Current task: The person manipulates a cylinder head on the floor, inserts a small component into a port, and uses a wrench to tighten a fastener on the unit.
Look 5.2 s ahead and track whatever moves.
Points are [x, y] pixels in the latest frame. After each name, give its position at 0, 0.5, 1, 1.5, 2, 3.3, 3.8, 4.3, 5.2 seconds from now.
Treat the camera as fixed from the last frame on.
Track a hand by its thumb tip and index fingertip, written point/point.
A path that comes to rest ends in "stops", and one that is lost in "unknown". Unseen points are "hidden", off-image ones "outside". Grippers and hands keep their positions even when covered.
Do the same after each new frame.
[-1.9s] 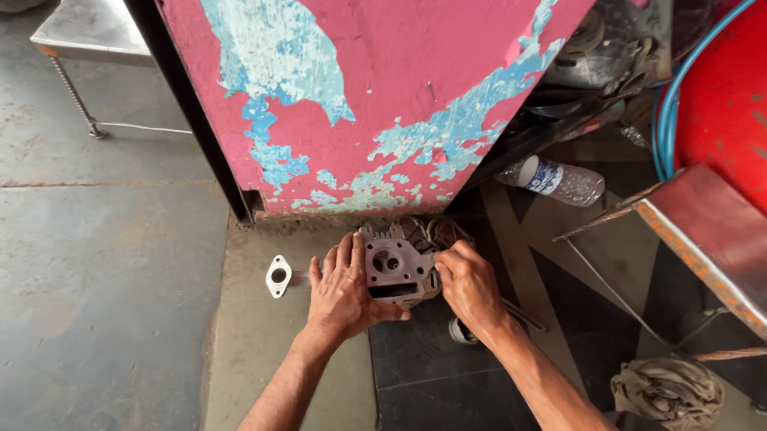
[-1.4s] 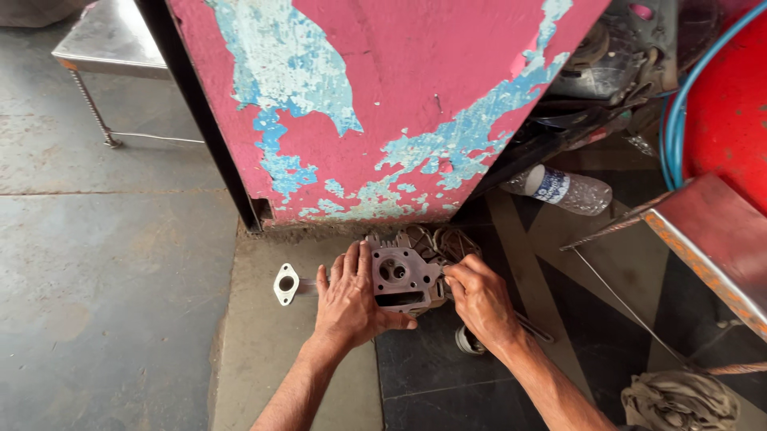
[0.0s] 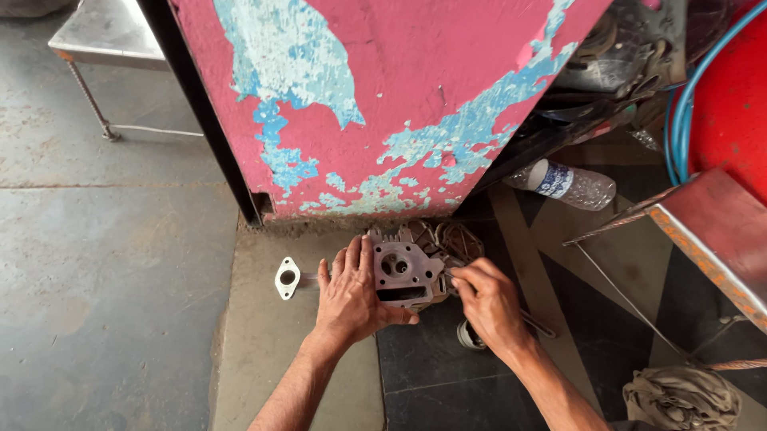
small flat metal blade: [451, 273] [447, 271] [441, 264] [445, 262] [442, 263] [440, 261] [442, 270] [436, 260] [438, 261]
right hand: [455, 279]/[453, 271] [449, 277]/[450, 269] [446, 273]/[444, 269] stops

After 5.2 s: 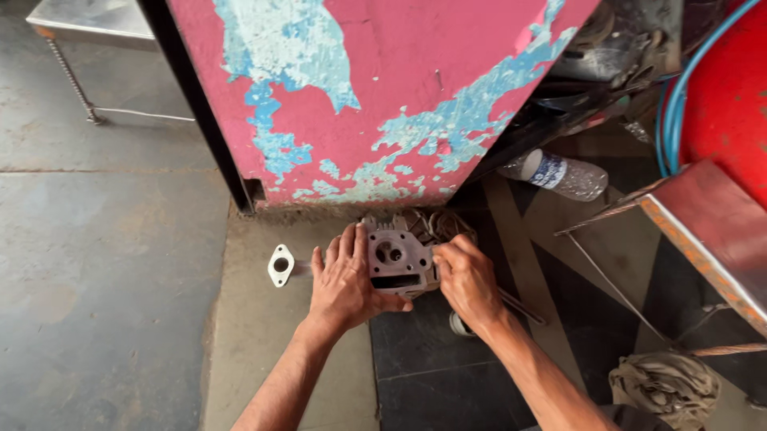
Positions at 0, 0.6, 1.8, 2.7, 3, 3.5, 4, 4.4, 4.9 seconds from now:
small flat metal blade: [434, 249] [435, 252] [432, 253] [427, 248] [431, 254] [461, 252] [459, 252] [467, 236] [459, 237]
right hand: [439, 259]/[437, 255] [438, 260]/[435, 254] [436, 263]/[432, 256] [432, 259]/[428, 251] [436, 261]/[432, 255] [469, 259]/[466, 248] [469, 254]/[463, 247] [467, 235]/[461, 235] [454, 236]/[455, 237]

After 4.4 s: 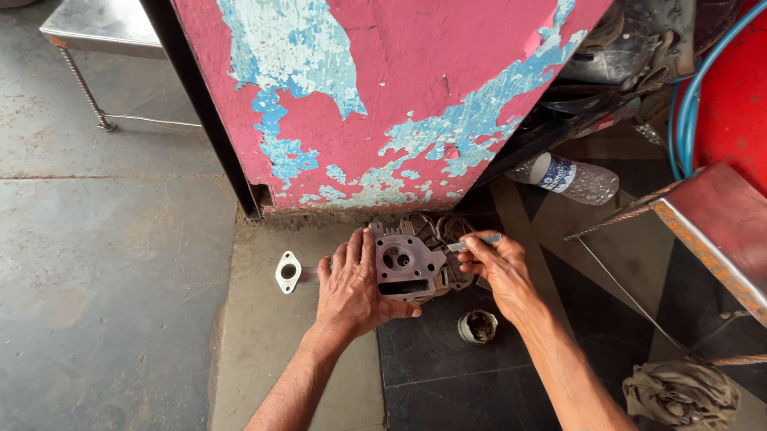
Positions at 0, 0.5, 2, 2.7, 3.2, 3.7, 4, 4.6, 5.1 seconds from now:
small flat metal blade: [472, 243] [464, 244] [459, 249] [463, 245] [463, 248] [461, 241] [459, 248] [475, 244] [456, 258]
right hand: [472, 241]/[466, 242] [459, 242]/[460, 244] [453, 249]/[455, 250] [456, 243]/[457, 245] [456, 246]/[458, 249] [455, 240]/[458, 242] [451, 248]/[454, 251] [473, 242]/[475, 243] [457, 258]/[454, 258]

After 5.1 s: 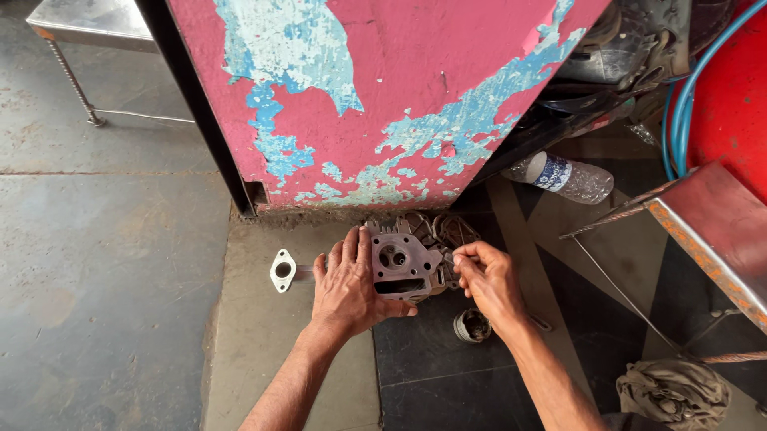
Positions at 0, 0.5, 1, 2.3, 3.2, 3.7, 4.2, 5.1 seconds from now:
small flat metal blade: [454, 259] [445, 262] [443, 257] [441, 254] [443, 259] [439, 253] [442, 257] [438, 251]

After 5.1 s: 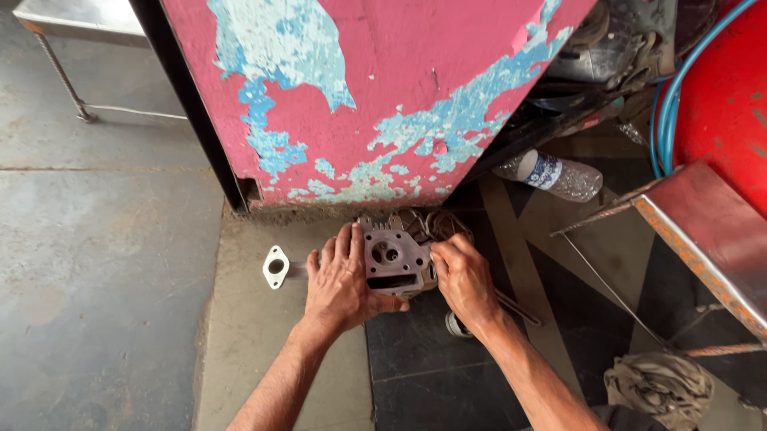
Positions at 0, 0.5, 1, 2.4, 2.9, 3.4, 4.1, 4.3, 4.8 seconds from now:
small flat metal blade: [430, 247] [439, 252] [444, 253] [436, 245] [439, 250] [440, 252] [452, 254] [470, 257] [460, 242]
left hand: [405, 316]/[353, 223] [405, 314]/[354, 222] [409, 315]/[355, 223] [408, 314]/[358, 221] [407, 315]/[357, 220] [406, 312]/[357, 219] [414, 315]/[359, 222] [414, 316]/[359, 224] [424, 314]/[357, 230]
right hand: [436, 255]/[432, 249] [443, 257]/[443, 250] [449, 262]/[449, 252] [440, 250]/[439, 249] [443, 258]/[442, 255] [446, 257]/[445, 254] [468, 262]/[460, 255] [468, 257]/[460, 258] [453, 242]/[460, 240]

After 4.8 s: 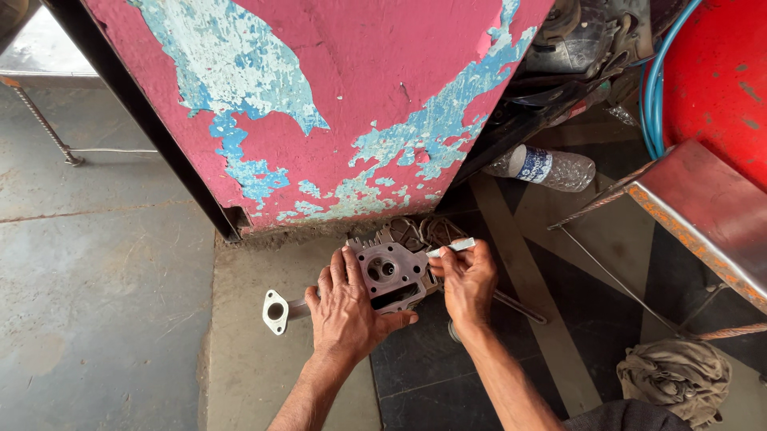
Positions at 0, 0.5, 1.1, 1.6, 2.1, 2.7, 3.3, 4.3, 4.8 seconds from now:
small flat metal blade: [451, 248] [450, 252] [450, 251] [446, 250] [449, 254] [454, 255] [448, 257] [431, 252] [426, 253]
right hand: [443, 248]/[451, 245] [442, 247]/[450, 245] [441, 245]/[454, 246] [436, 245]/[450, 246] [436, 246]/[449, 247] [443, 246]/[456, 247] [438, 249]/[450, 249] [438, 261]/[437, 249] [433, 263]/[429, 254]

